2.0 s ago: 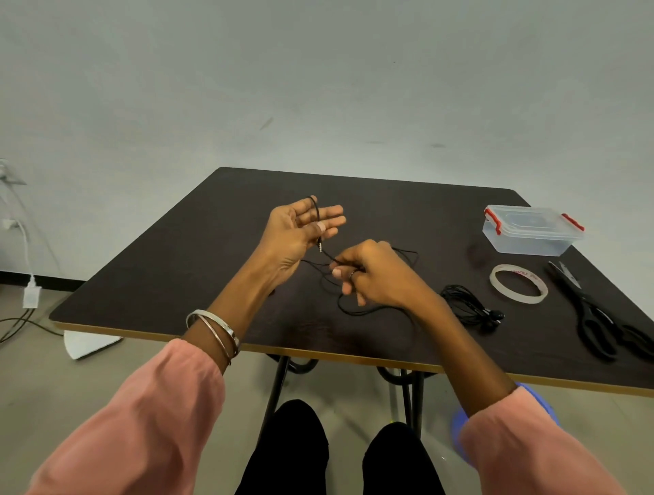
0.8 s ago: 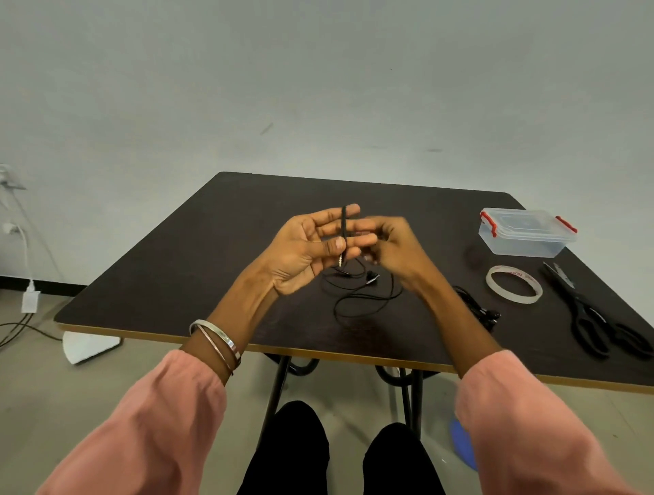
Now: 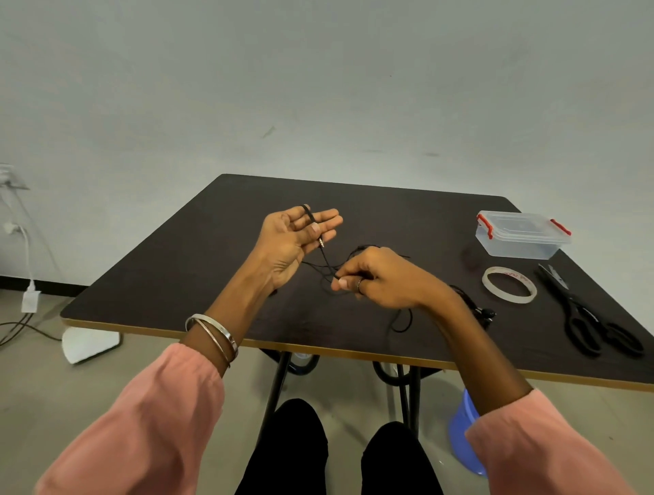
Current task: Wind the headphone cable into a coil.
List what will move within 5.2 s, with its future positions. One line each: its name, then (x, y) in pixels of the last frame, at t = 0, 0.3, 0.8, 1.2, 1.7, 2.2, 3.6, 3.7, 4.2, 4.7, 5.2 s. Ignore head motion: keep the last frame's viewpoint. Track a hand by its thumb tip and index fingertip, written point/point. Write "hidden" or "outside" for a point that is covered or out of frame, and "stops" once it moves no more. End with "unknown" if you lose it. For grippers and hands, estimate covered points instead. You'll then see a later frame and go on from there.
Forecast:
black wired earphones: (327, 255) (320, 256) (339, 255) (343, 253) (345, 252) (353, 252) (355, 258) (357, 256) (325, 246) (315, 256) (345, 258)
left hand: (319, 228)/(322, 213) (314, 226)/(321, 219) (334, 246)/(342, 223) (334, 242)/(340, 222) (339, 248)/(348, 224) (356, 257)/(371, 233) (358, 269)/(369, 243) (359, 268)/(372, 242) (326, 231)/(337, 212) (319, 232)/(328, 223) (347, 255)/(360, 234)
right hand: (339, 279)/(333, 285) (334, 284)/(329, 290) (349, 247)/(349, 256) (359, 239)/(361, 237) (355, 223)/(356, 224) (361, 219)/(360, 221) (363, 202)/(360, 203) (363, 204)/(360, 206) (339, 282)/(325, 276) (340, 259)/(333, 260) (356, 208)/(352, 199)

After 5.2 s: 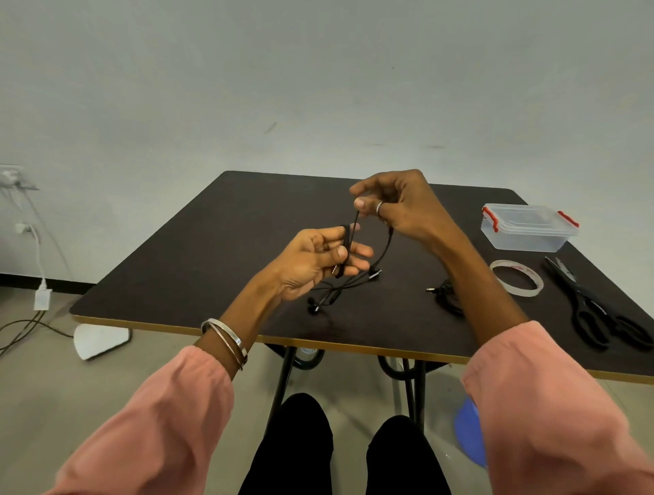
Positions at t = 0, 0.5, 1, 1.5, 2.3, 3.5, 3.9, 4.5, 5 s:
black wired earphones: (347, 253) (342, 238) (310, 229) (313, 247) (324, 249) (329, 232) (326, 220) (330, 219) (321, 213)
left hand: (349, 251)/(361, 229) (342, 240)/(361, 218) (310, 203)/(317, 195) (314, 226)/(321, 217) (319, 237)/(331, 237) (322, 234)/(335, 221) (315, 219)/(328, 209) (320, 210)/(331, 200) (311, 212)/(323, 206)
right hand: (357, 203)/(353, 194) (357, 213)/(352, 218) (320, 275)/(313, 267) (332, 242)/(328, 244) (356, 234)/(339, 226) (379, 243)/(366, 229) (399, 234)/(374, 221) (352, 259)/(352, 213) (354, 199)/(345, 202)

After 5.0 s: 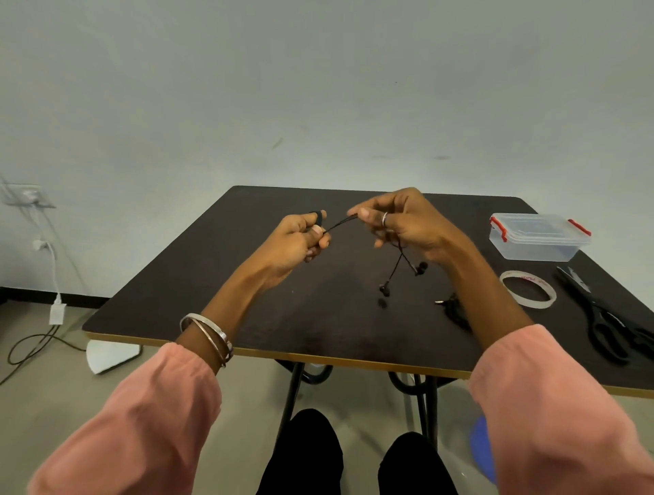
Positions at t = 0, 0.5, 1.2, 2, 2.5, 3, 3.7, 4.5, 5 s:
black wired earphones: (327, 228) (349, 243) (322, 224) (340, 269) (355, 280) (363, 282) (359, 272) (359, 277) (373, 282)
left hand: (318, 227)/(329, 220) (345, 253)/(368, 249) (320, 206)/(337, 196) (345, 253)/(362, 260) (352, 263)/(353, 274) (354, 265)/(360, 271) (349, 255)/(349, 247) (349, 257)/(358, 267) (366, 263)/(370, 277)
right hand: (360, 213)/(351, 217) (381, 205)/(363, 199) (360, 260)/(346, 260) (367, 248)/(341, 246) (369, 250)/(346, 245) (367, 275)/(360, 267) (366, 258)/(353, 247) (379, 279)/(370, 255) (389, 267)/(389, 251)

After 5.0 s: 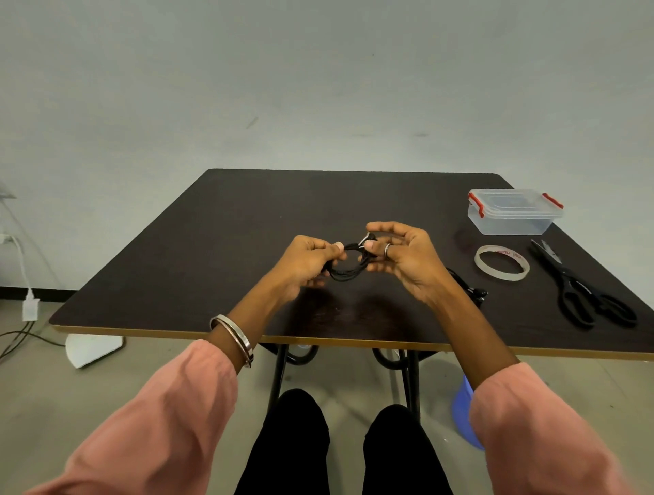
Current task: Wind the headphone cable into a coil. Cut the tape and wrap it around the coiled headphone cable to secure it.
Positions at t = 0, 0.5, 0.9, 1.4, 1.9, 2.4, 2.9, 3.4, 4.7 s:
black wired earphones: (347, 260) (398, 271) (379, 273) (392, 272) stops
roll of clear tape: (502, 262) (502, 262) (502, 262) (502, 262) (503, 260) (490, 249) (459, 229) (451, 236) (476, 232)
left hand: (343, 243)/(348, 257) (389, 255)/(386, 261) (366, 256)/(362, 261) (356, 250)/(358, 254) (436, 248)/(442, 243) (457, 251)/(456, 239) (430, 226)/(427, 220) (421, 234)/(426, 237) (424, 238)/(415, 229)
right hand: (366, 245)/(366, 230) (409, 257)/(405, 245) (388, 260)/(384, 254) (417, 240)/(408, 242) (516, 279)/(501, 271) (500, 267)/(492, 259) (470, 246)/(461, 237) (463, 254)/(454, 243) (476, 257)/(473, 246)

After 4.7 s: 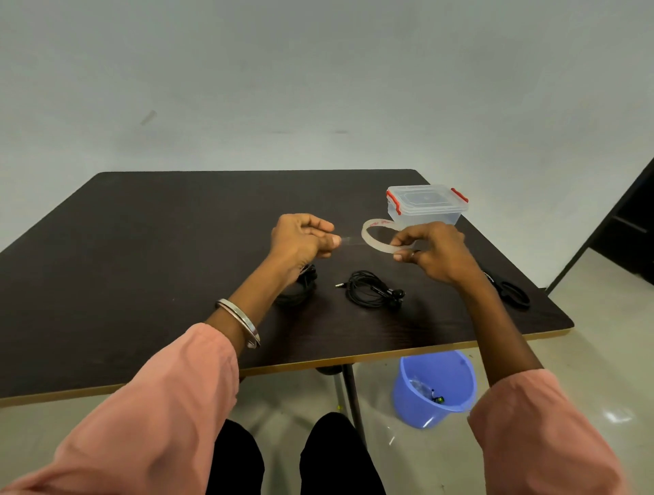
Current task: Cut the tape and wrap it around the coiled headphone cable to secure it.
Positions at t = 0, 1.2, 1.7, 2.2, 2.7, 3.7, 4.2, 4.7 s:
roll of clear tape: (386, 236) (386, 258) stops
black-handled scissors: (481, 277) (481, 277) (482, 271) (443, 244) (420, 257) (388, 253) (390, 253) (390, 248)
cut piece of clear tape: hidden hidden hidden hidden hidden hidden (343, 244) (327, 235)
left hand: (340, 242)/(331, 234) (341, 251)/(340, 250) (341, 244)/(341, 250) (336, 235)/(338, 244) (338, 234)/(338, 238) (341, 237)/(339, 239) (337, 237)/(339, 242) (313, 235)/(323, 242)
right hand: (392, 258)/(388, 247) (412, 256)/(421, 242) (481, 287)/(495, 272) (441, 261)/(455, 227) (429, 291)/(454, 233) (414, 265)/(414, 237) (418, 264)/(419, 236) (409, 272)/(425, 232)

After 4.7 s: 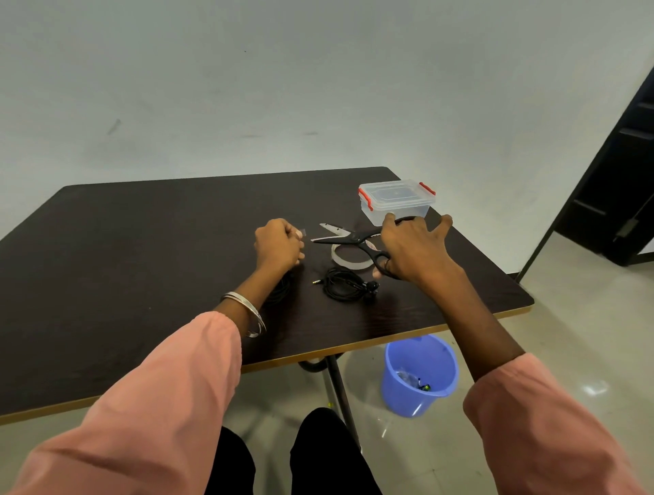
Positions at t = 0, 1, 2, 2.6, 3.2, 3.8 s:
black wired earphones: (280, 290) (280, 290) (280, 290) (276, 285) stops
black-handled scissors: (360, 241) (415, 272) stops
cut piece of clear tape: (301, 234) (313, 229) (270, 241) (262, 251) (260, 265) (262, 267)
left hand: (288, 235)/(298, 241) (308, 235)/(319, 223) (266, 247)/(265, 237) (256, 278)/(249, 279) (258, 271)/(261, 266) (259, 265)/(263, 264)
right hand: (381, 264)/(394, 224) (393, 248)/(402, 250) (276, 231)/(272, 235) (267, 243)/(262, 250) (266, 256)/(258, 256) (268, 265)/(259, 256)

